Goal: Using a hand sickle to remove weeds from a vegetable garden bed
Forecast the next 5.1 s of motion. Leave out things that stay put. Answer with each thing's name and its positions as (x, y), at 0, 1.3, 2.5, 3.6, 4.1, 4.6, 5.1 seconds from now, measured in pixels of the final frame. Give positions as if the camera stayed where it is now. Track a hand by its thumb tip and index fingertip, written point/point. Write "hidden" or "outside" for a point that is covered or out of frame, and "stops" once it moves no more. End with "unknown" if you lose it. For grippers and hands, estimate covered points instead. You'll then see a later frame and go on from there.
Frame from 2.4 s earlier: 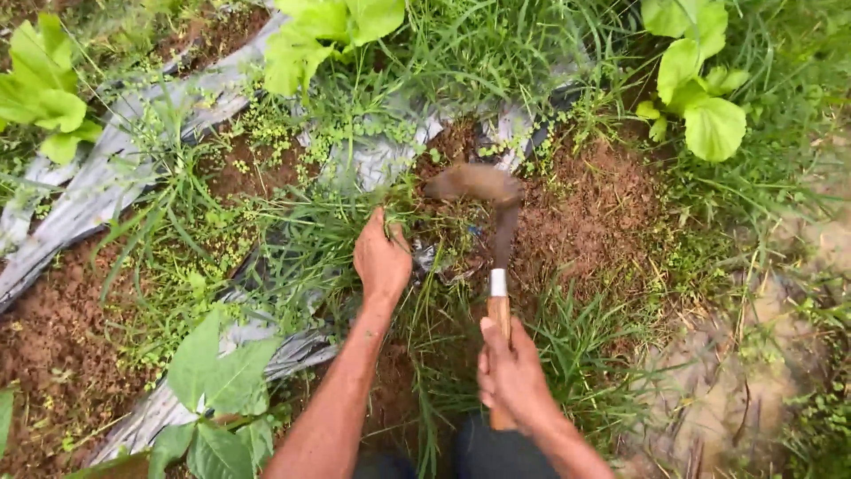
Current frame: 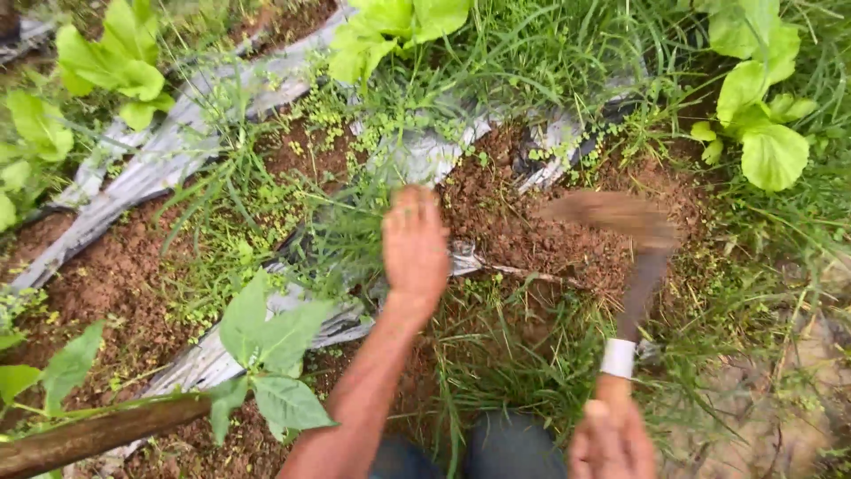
hand sickle with wooden handle: (630, 319) (455, 294) (471, 291) hidden (559, 328) (539, 332) (659, 318)
clump of grass weeds: (352, 233) (378, 202) (385, 202) hidden hidden hidden hidden
small tuft of grass: hidden hidden hidden hidden (431, 288) (434, 259) (537, 376)
left hand: (429, 234)/(431, 189) (388, 238)/(390, 240) (384, 238)/(390, 240) (452, 445)/(460, 403) (442, 313)/(405, 261) (431, 268)/(427, 252) (524, 381)/(536, 372)
right hand: (596, 406)/(592, 413) (436, 354)/(433, 361) (460, 355)/(467, 368) unknown

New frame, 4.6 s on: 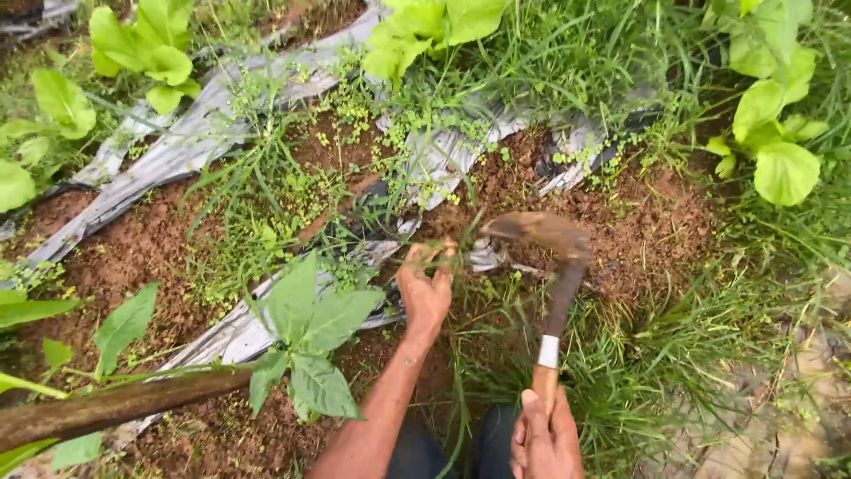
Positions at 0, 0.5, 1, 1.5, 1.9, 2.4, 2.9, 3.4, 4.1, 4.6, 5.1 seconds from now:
hand sickle with wooden handle: (556, 326) (675, 315) (384, 175) (336, 175) (330, 198) (340, 195) (304, 196) (328, 218) (283, 240) (297, 268) (335, 241)
small tuft of grass: (452, 253) (557, 365) hidden hidden hidden hidden hidden hidden hidden hidden hidden
bunch of long grass weeds: (246, 193) (246, 193) (246, 193) (246, 193) (246, 193) (246, 193) (246, 193) (246, 193) (231, 236) (236, 264) (245, 248)
left hand: (448, 261)/(445, 245) (544, 370)/(556, 361) (251, 428)/(241, 434) (257, 419)/(280, 406) (277, 417)/(275, 411) (272, 429)/(262, 419) (274, 435)/(270, 419) (275, 420)/(273, 415) (281, 416)/(281, 412) (277, 415)/(279, 412) (249, 330)/(210, 322)
right hand: (522, 397)/(519, 413) (622, 378)/(624, 382) (371, 237)/(368, 245) (324, 219)/(328, 229) (321, 237)/(331, 246) (334, 235)/(341, 253) (300, 234)/(313, 255) (331, 239)/(349, 269) (295, 272)/(315, 301) (331, 303)/(363, 316) (363, 329)/(379, 336)

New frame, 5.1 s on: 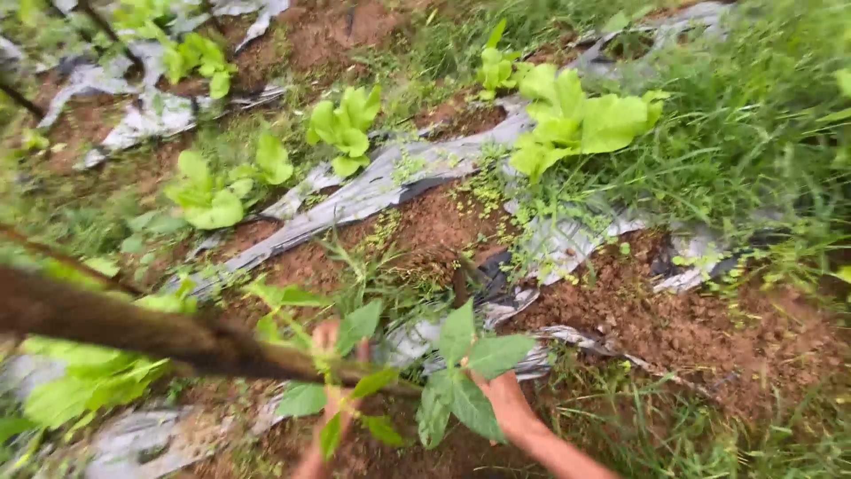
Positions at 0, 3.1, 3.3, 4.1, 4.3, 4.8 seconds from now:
hand sickle with wooden handle: (463, 295) hidden outside outside outside outside
bunch of long grass weeds: (386, 286) (520, 209) (535, 205) outside outside outside
left hand: (375, 355)/(344, 341) (520, 235)/(506, 235) (542, 223)/(528, 229) outside outside outside

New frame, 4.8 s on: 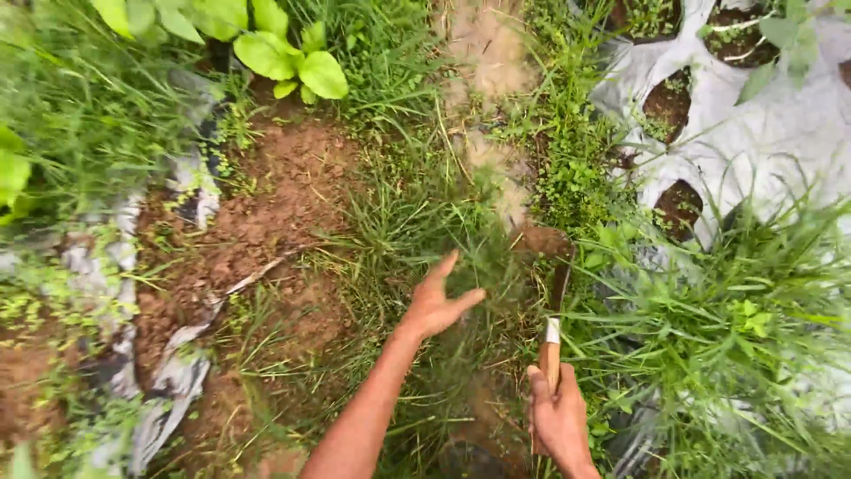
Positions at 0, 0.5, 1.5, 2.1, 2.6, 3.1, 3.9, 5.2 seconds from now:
hand sickle with wooden handle: (555, 315) (595, 310) (551, 101) (467, 70) (419, 117) (430, 137) (447, 143) (412, 84)
bunch of long grass weeds: (445, 259) (433, 228) hidden hidden hidden hidden hidden hidden
pile of cut grass and leafy weeds: hidden hidden (393, 17) (393, 17) (397, 64) (404, 99) (434, 147) (428, 160)
left hand: (483, 293)/(455, 250) (416, 464)/(395, 440) (404, 203)/(387, 190) (385, 114)/(393, 104) (356, 137)/(368, 117) (367, 152)/(382, 141) (401, 200)/(418, 186) (399, 188)/(405, 169)
right hand: (536, 372)/(541, 367) (609, 403)/(613, 378) (555, 156)/(555, 158) (448, 101)/(444, 112) (437, 145)/(428, 133) (452, 167)/(441, 160) (464, 171)/(460, 176) (436, 117)/(433, 112)

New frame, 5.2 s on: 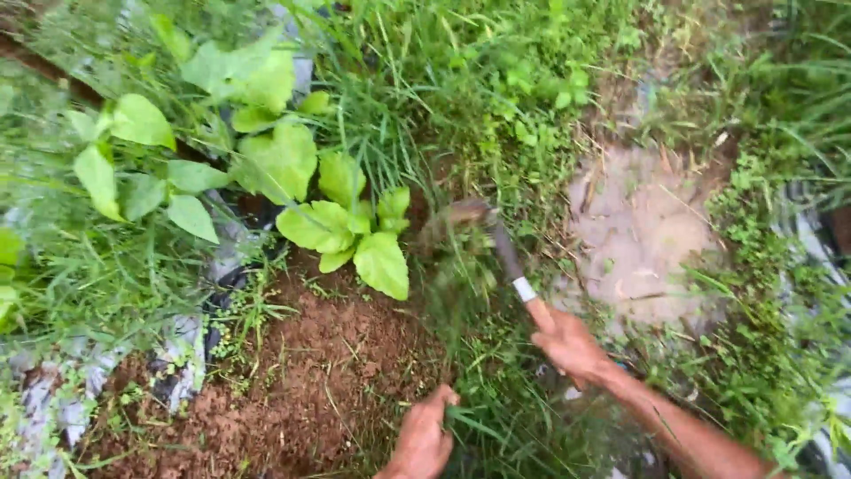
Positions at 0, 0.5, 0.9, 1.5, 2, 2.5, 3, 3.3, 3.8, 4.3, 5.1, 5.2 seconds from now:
hand sickle with wooden handle: (516, 274) (585, 249) (550, 239) (507, 266) (595, 384) (654, 394) (769, 155) (797, 148) (767, 12) (645, 60) (558, 105) (612, 14)
pile of cut grass and leafy weeds: (499, 406) (508, 404) (506, 398) (501, 398) (531, 405) (573, 411) (602, 328) (602, 328) (602, 328) hidden hidden hidden
bundle of tall grass: hidden hidden hidden hidden hidden hidden (427, 57) (427, 57) (427, 57) (432, 62) (424, 79) (432, 74)
left hand: (443, 433)/(461, 409) (452, 433)/(472, 412) (467, 428)/(461, 386) (444, 433)/(463, 402) (519, 444)/(505, 345) (522, 386)/(544, 333) (566, 375)/(550, 311) (609, 303)/(587, 265) (609, 137)/(598, 96) (422, 127)/(430, 70) (410, 144)/(426, 116) (427, 136)/(432, 116)
right hand: (533, 339)/(533, 319) (561, 296)/(555, 302) (543, 297)/(539, 294) (518, 330)/(514, 334) (590, 452)/(598, 430) outside/(667, 467) (768, 284)/(757, 272) (833, 227)/(817, 258) (766, 37)/(732, 92) (636, 96)/(616, 134) (586, 128)/(595, 179) (617, 41)/(600, 96)

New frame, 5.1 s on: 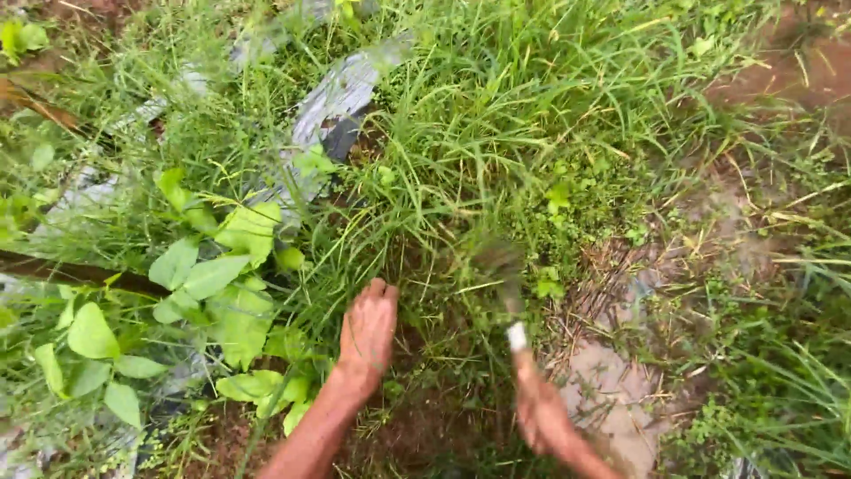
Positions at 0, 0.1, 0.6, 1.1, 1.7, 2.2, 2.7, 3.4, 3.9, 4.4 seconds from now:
hand sickle with wooden handle: (515, 322) (583, 263) (586, 198) (479, 249) (504, 188) (594, 222) (523, 180) (476, 235) (454, 263) (510, 309)
bundle of tall grass: (399, 253) (404, 256) (417, 261) (422, 262) (424, 273) (441, 285) (428, 293) (434, 306) (440, 317) (454, 335)
left hand: (366, 318)/(390, 291) (381, 318)/(392, 298) (377, 332)/(407, 313) (383, 339)/(412, 314) (388, 345)/(419, 321) (404, 358)/(431, 342) (397, 368)/(422, 349) (400, 370)/(423, 355) (402, 377)/(427, 358) (402, 376)/(426, 361)
right hand: (530, 361)/(525, 415) (580, 291)/(551, 337) (564, 222)/(539, 258) (492, 264)/(463, 279) (508, 221)/(499, 263) (585, 254)/(565, 298) (513, 216)/(498, 259) (489, 253)/(481, 312) (480, 301)/(481, 327) (536, 356)/(533, 351)

